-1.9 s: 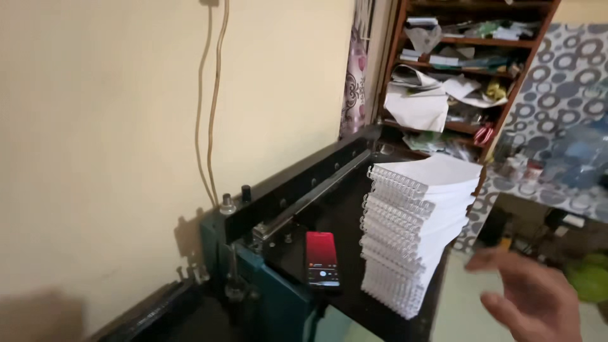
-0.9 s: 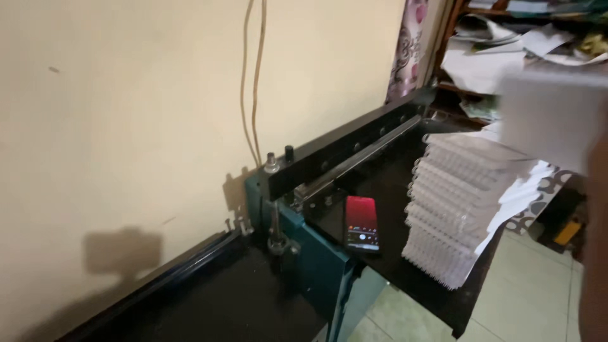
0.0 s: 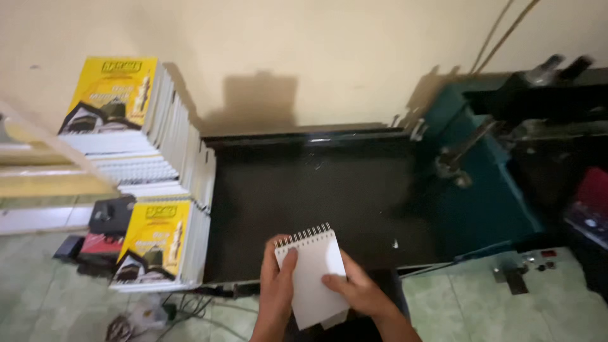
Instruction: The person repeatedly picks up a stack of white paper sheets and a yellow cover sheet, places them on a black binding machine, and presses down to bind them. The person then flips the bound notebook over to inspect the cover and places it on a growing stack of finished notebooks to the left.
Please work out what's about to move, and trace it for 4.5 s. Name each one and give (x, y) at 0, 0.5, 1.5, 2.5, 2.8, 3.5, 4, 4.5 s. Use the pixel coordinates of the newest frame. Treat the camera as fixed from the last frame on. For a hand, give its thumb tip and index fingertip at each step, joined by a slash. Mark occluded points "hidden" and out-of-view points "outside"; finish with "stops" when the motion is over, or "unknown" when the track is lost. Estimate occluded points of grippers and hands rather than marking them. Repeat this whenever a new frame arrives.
spiral notebook with yellow cover and white back: (313, 277) (329, 292) (345, 295) (343, 280) (329, 215) (324, 176) (322, 169) (322, 169)
left hand: (293, 257)/(291, 247) (321, 247)/(321, 260) (355, 255)/(356, 249) (323, 257)/(325, 251) (319, 214)/(296, 194) (321, 209)/(317, 189) (319, 200)/(304, 165) (321, 199)/(290, 158)
right hand: (326, 280)/(327, 253) (338, 287)/(333, 271) (355, 296)/(350, 280) (361, 289)/(358, 267) (341, 224)/(350, 210) (336, 206)/(338, 190) (335, 198)/(342, 171) (336, 200)/(354, 158)

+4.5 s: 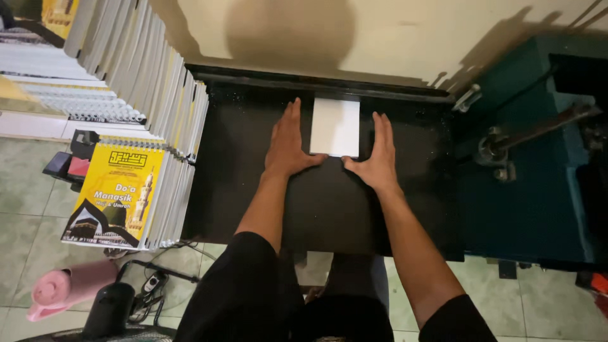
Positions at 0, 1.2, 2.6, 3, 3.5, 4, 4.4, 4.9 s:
spiral notebook with yellow cover and white back: (335, 126) (335, 131) (382, 263) (389, 279) (384, 282) (381, 301) (337, 258) (326, 207)
left hand: (327, 162)/(298, 106) (334, 178)/(313, 128) (297, 299)/(332, 297) outside/(329, 337) (293, 292)/(305, 286) (349, 265)/(366, 230) (327, 238)/(318, 212) (322, 210)/(314, 189)
right hand: (344, 165)/(377, 119) (339, 174)/(366, 136) (357, 323)/(374, 228) (393, 329)/(370, 229) (394, 305)/(366, 253) outside/(345, 272) (361, 276)/(352, 250) (336, 212)/(347, 190)

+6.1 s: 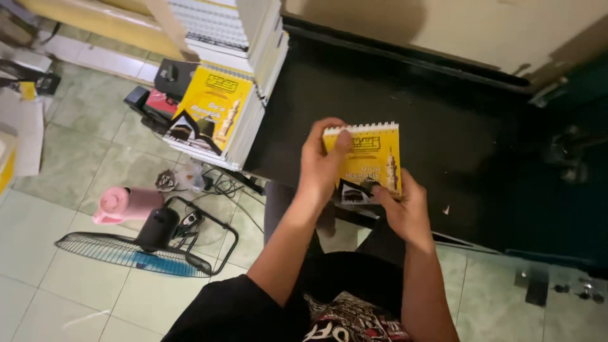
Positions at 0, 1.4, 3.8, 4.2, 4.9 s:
spiral notebook with yellow cover and white back: (366, 163) (213, 107) hidden hidden hidden
left hand: (348, 142)/(347, 133) (248, 128)/(191, 94) (601, 272)/outside unknown
right hand: (374, 191)/(379, 180) (420, 179)/(411, 171) unknown

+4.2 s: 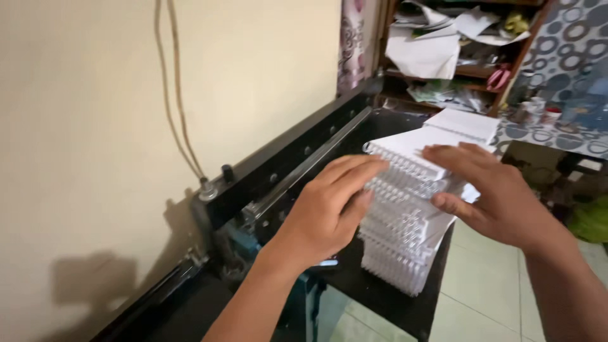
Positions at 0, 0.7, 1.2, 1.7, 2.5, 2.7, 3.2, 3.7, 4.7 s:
white spiral notebook: (418, 152) (440, 112) (354, 294) outside outside outside outside outside outside
left hand: (371, 195)/(388, 169) (419, 79)/(425, 69) (327, 278)/(331, 240) outside outside outside outside outside outside
right hand: (435, 207)/(426, 160) (481, 138)/(543, 80) (355, 328)/(359, 237) outside outside outside outside outside outside

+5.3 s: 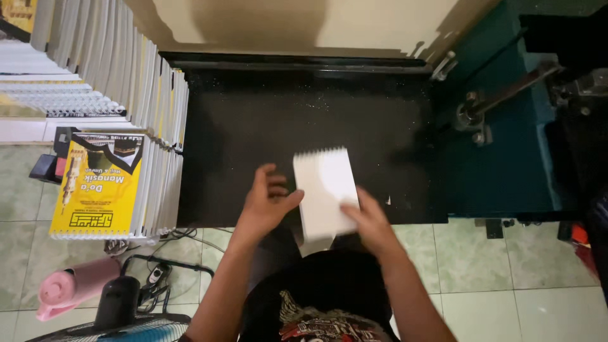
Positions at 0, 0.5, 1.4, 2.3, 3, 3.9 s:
white spiral notebook: (326, 193) (317, 150) (315, 105) (317, 107) (317, 107) (339, 166)
left hand: (304, 198)/(274, 174) (303, 190)/(305, 167) (308, 140)/(306, 120) (309, 141)/(270, 94) (313, 146)/(284, 100) (328, 219)/(323, 181)
right hand: (349, 214)/(349, 197) (328, 190)/(329, 170) (326, 139)/(332, 121) (327, 144)/(361, 107) (327, 145)/(350, 111) (339, 182)/(349, 160)

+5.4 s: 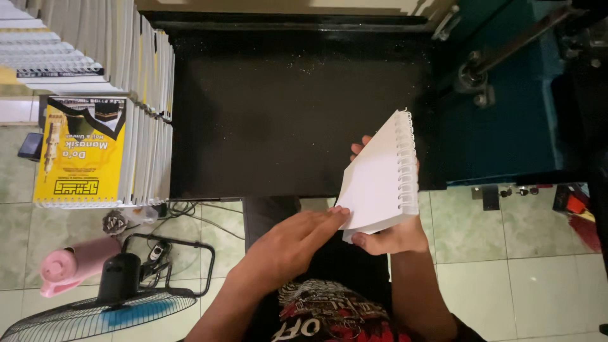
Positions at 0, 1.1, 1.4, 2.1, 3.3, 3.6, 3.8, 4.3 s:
white spiral notebook: (380, 178) (385, 189) (376, 170) (307, 110) (304, 76) stops
left hand: (319, 238)/(345, 221) (350, 237)/(352, 209) (342, 222)/(345, 186) (304, 151)/(296, 122) (299, 113)/(281, 81) (300, 115)/(280, 83) (299, 113)/(284, 82) (299, 117)/(284, 77)
right hand: (358, 239)/(396, 155) (402, 181)/(384, 150) (327, 225)/(405, 149) (322, 138)/(333, 121) (320, 117)/(330, 92) (323, 117)/(334, 98) (320, 117)/(332, 99) (321, 118)/(334, 88)

